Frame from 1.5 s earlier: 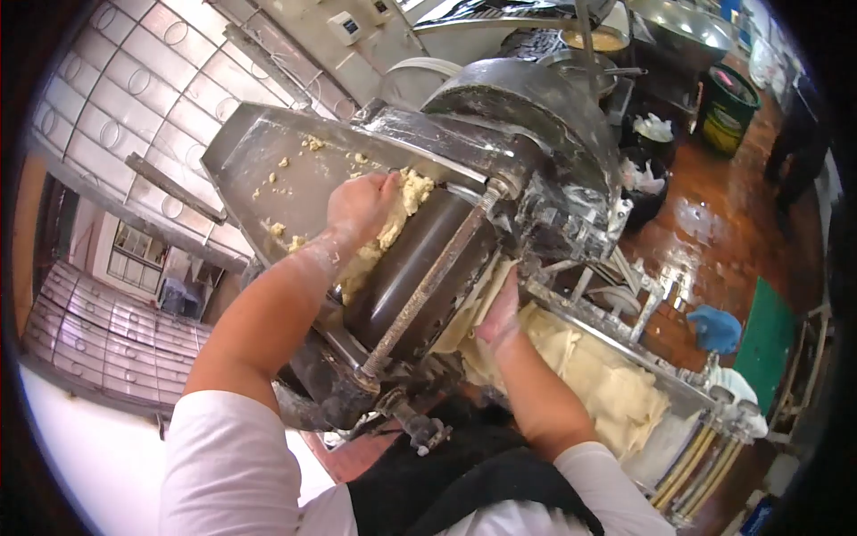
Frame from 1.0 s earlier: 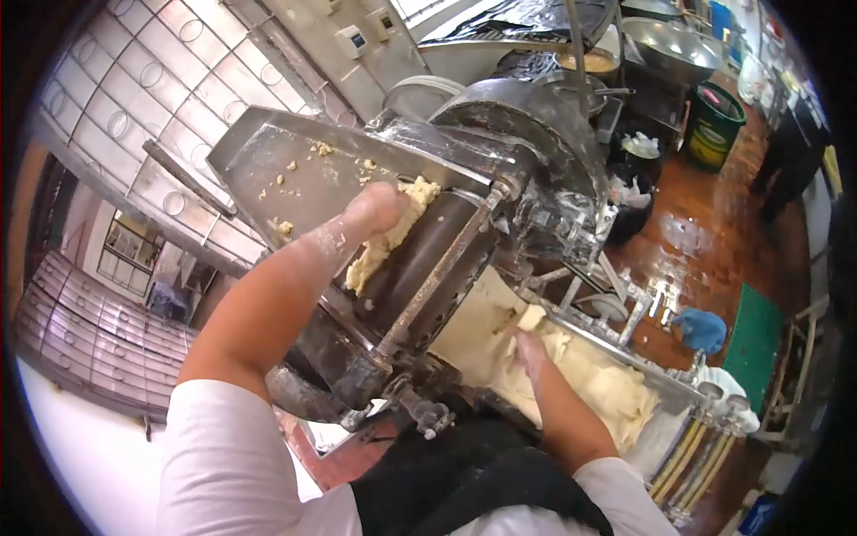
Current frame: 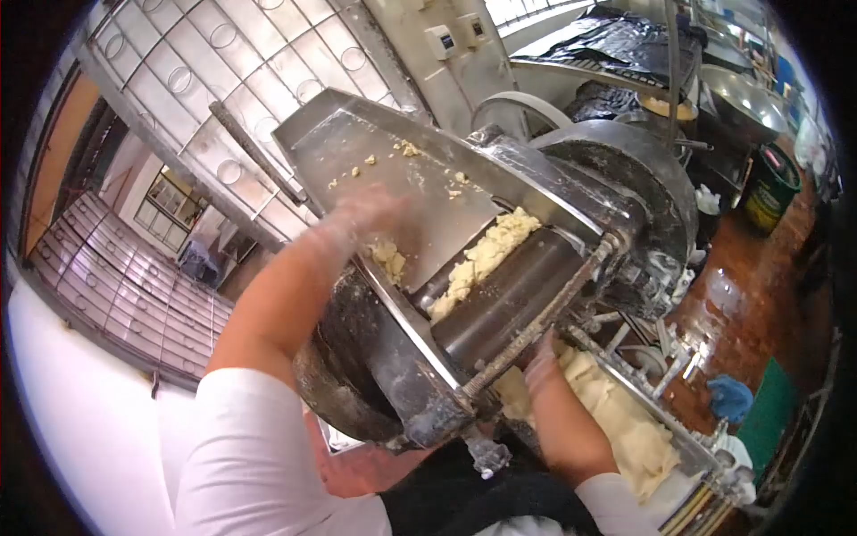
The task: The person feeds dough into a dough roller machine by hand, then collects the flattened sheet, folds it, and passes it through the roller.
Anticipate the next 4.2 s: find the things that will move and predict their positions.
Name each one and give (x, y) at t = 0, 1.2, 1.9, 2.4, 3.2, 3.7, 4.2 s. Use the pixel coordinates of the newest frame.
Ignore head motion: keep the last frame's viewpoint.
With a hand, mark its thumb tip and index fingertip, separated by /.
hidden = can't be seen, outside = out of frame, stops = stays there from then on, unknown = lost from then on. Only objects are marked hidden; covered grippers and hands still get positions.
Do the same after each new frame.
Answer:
pale yellow dough batch: (482, 257) (493, 251) (502, 247) (552, 354) (565, 391) (566, 406) (566, 406)
left hand: (408, 205)/(392, 198) (501, 224)/(489, 216) (459, 232)/(442, 251) (460, 177)/(449, 188) (352, 442)/(358, 449) (441, 478)/(445, 472) (474, 459)/(479, 461)
right hand: (542, 300)/(517, 292) (565, 302)/(536, 293) (554, 290)/(526, 279) (577, 316)/(551, 306) (588, 374)/(569, 377) (626, 395)/(616, 403) (677, 287)/(660, 298)

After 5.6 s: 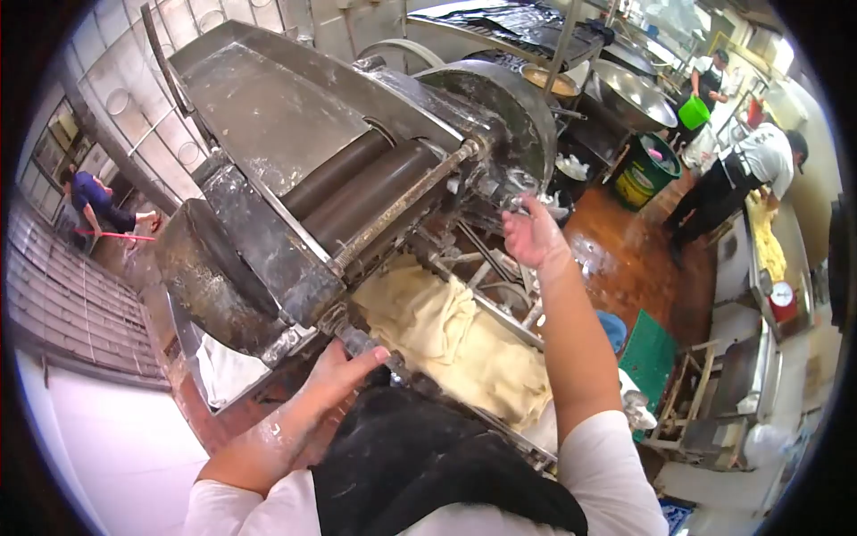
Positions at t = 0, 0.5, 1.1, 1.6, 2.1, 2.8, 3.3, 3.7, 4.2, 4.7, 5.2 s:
pale yellow dough batch: (435, 318) (435, 318) (430, 306) (437, 307) (460, 325) (465, 333) (453, 327) (496, 341) (534, 342) (597, 291) (294, 2)
left hand: (382, 350)/(372, 348) (360, 383)/(377, 333) (347, 378)/(350, 377) (364, 385)/(367, 390) (425, 341)/(406, 318) (435, 306)/(428, 297) (470, 351)/(468, 340) (423, 330)/(424, 303) (419, 310)/(423, 305) (417, 421)/(434, 400) (92, 226)/(152, 205)
right hand: (526, 193)/(509, 208) (512, 215)/(522, 187) (432, 310)/(450, 319) (445, 310)/(455, 304) (486, 345)/(492, 337) (497, 346)/(500, 344) (476, 340)/(474, 340) (512, 346)/(512, 332) (568, 367)/(569, 343) (650, 314)/(633, 278) outside

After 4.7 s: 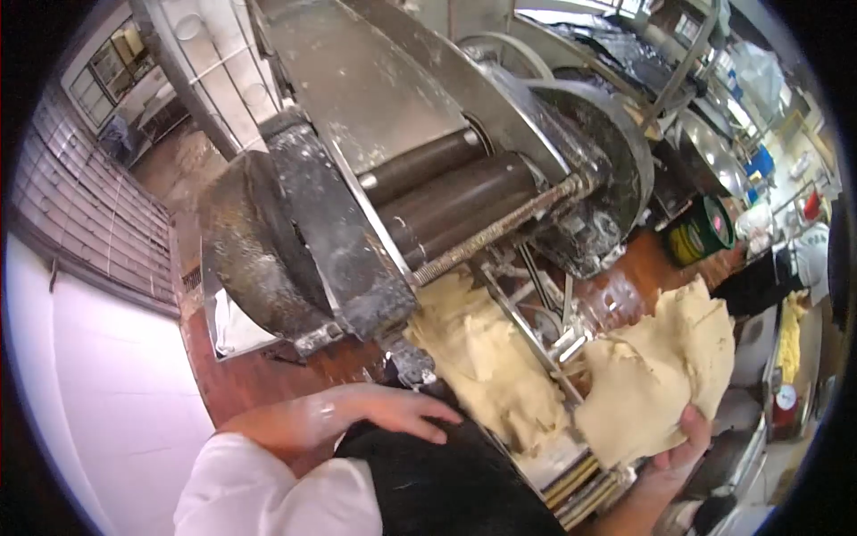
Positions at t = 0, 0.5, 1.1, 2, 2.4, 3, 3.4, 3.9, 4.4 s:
pale yellow dough batch: (656, 375) outside (358, 63) (367, 79) stops
torn clump of flattened dough: (495, 368) (495, 368) (495, 368) (495, 368) (495, 368) (492, 330) (509, 326) (539, 371) (574, 372)
left hand: (441, 443)/(459, 422) (124, 174)/(206, 159) (362, 99)/(359, 48) (371, 80)/(372, 59) (169, 101)/(180, 88) (341, 401)/(347, 392) (418, 333)/(436, 359) (467, 337)/(458, 349) (494, 376)/(493, 353)
right hand: (691, 410)/(686, 367) outside (490, 47)/(487, 56) (615, 278)/(604, 269) (473, 361)/(514, 345) (473, 338)/(489, 340) (513, 341)/(517, 331) (556, 402)/(562, 376) (602, 402)/(600, 363)

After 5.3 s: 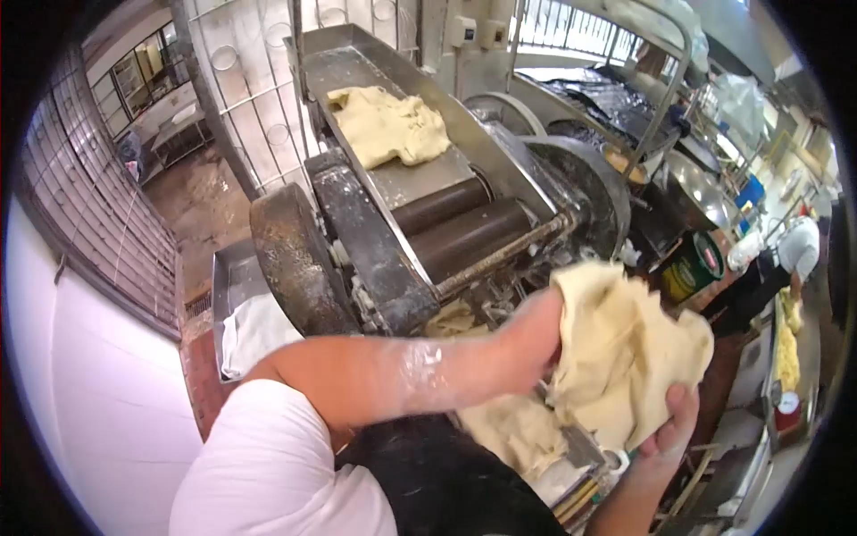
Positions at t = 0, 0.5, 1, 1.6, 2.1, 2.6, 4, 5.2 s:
pale yellow dough batch: (388, 126) (388, 126) (392, 149) (419, 185) (417, 193) (417, 199) (512, 350) (535, 389)
torn clump of flattened dough: (623, 355) (429, 67) hidden hidden hidden hidden hidden hidden
left hand: (594, 279)/(624, 288) (376, 13)/(398, 21) (376, 115)/(366, 120) (397, 132)/(391, 130) (426, 136)/(420, 142) (423, 155)/(412, 157) (527, 212)/(524, 226) (452, 300)/(461, 302)
right hand: (679, 389)/(668, 343) (464, 41)/(454, 55) (389, 151)/(397, 139) (517, 144)/(519, 144) (509, 310)/(494, 312) (457, 257)/(435, 252) (552, 373)/(548, 364) (616, 448)/(620, 439)

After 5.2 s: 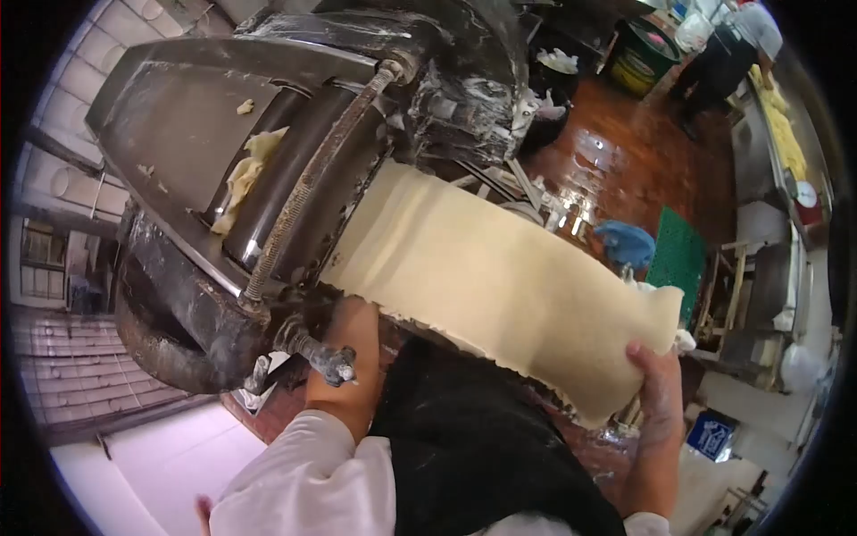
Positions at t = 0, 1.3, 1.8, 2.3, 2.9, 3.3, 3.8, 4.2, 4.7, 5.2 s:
pale yellow dough batch: (502, 288) (491, 309) (511, 344) (121, 57) (216, 132) (227, 145) (232, 149) (236, 148) (305, 196) (436, 257)
left hand: (359, 227)/(372, 220) (568, 260)/(581, 257) (615, 313)/(632, 288) (100, 45)/(134, 35) (167, 95)/(176, 100) (169, 97)/(177, 102) (165, 96)/(174, 102) (176, 124)/(172, 123) (229, 535)/(282, 479) (383, 319)/(389, 317)
right hand: (634, 348)/(638, 321) (576, 294)/(551, 306) (576, 311)/(559, 317) (558, 302)/(547, 304) (478, 282)/(474, 283) (385, 213)/(361, 227) (343, 191)/(313, 203) (337, 190)/(319, 201) (404, 226)/(406, 228) (498, 273)/(497, 264)

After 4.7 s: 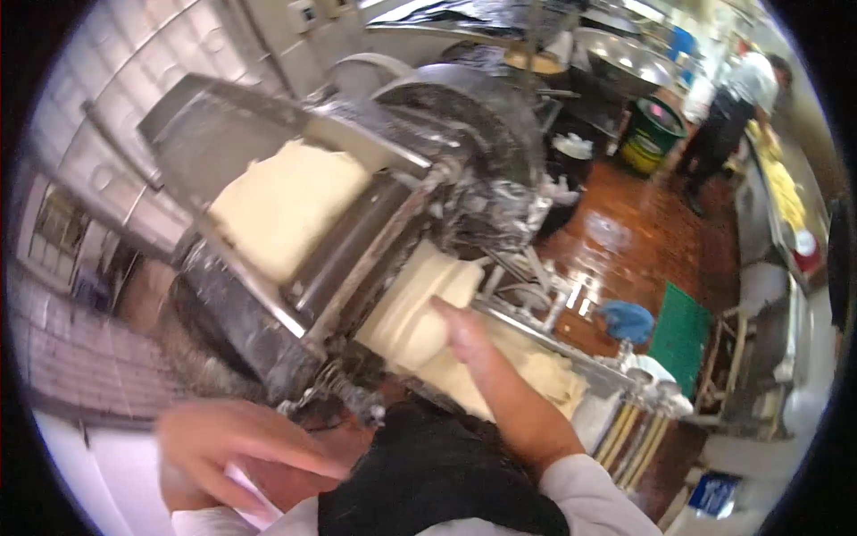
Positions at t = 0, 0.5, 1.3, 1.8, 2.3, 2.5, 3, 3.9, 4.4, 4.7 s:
pale yellow dough batch: (348, 261) (457, 327) (490, 344) (471, 336) (532, 373) (571, 398) (601, 419) (609, 421) stops
pile of rough dough sheets: (529, 375) (529, 375) (529, 375) (529, 375) (529, 375) (529, 375) (529, 375) (516, 368) (515, 373) (511, 373)
left hand: (269, 522)/(335, 474) (401, 378)/(406, 378) (386, 300)/(392, 302) (428, 317)/(427, 318) (558, 405)/(557, 373) (576, 441)/(583, 406) (508, 423)/(506, 379) (413, 357)/(421, 360) (418, 364)/(420, 367) (422, 360)/(408, 356)
right hand: (433, 298)/(432, 300) (509, 342)/(508, 335) (593, 389)/(595, 379) (561, 368)/(556, 367) (566, 361)/(546, 359) (611, 391)/(598, 384) (618, 409)/(631, 401) (539, 407)/(557, 391) (543, 402)/(559, 406) (539, 400)/(544, 400)

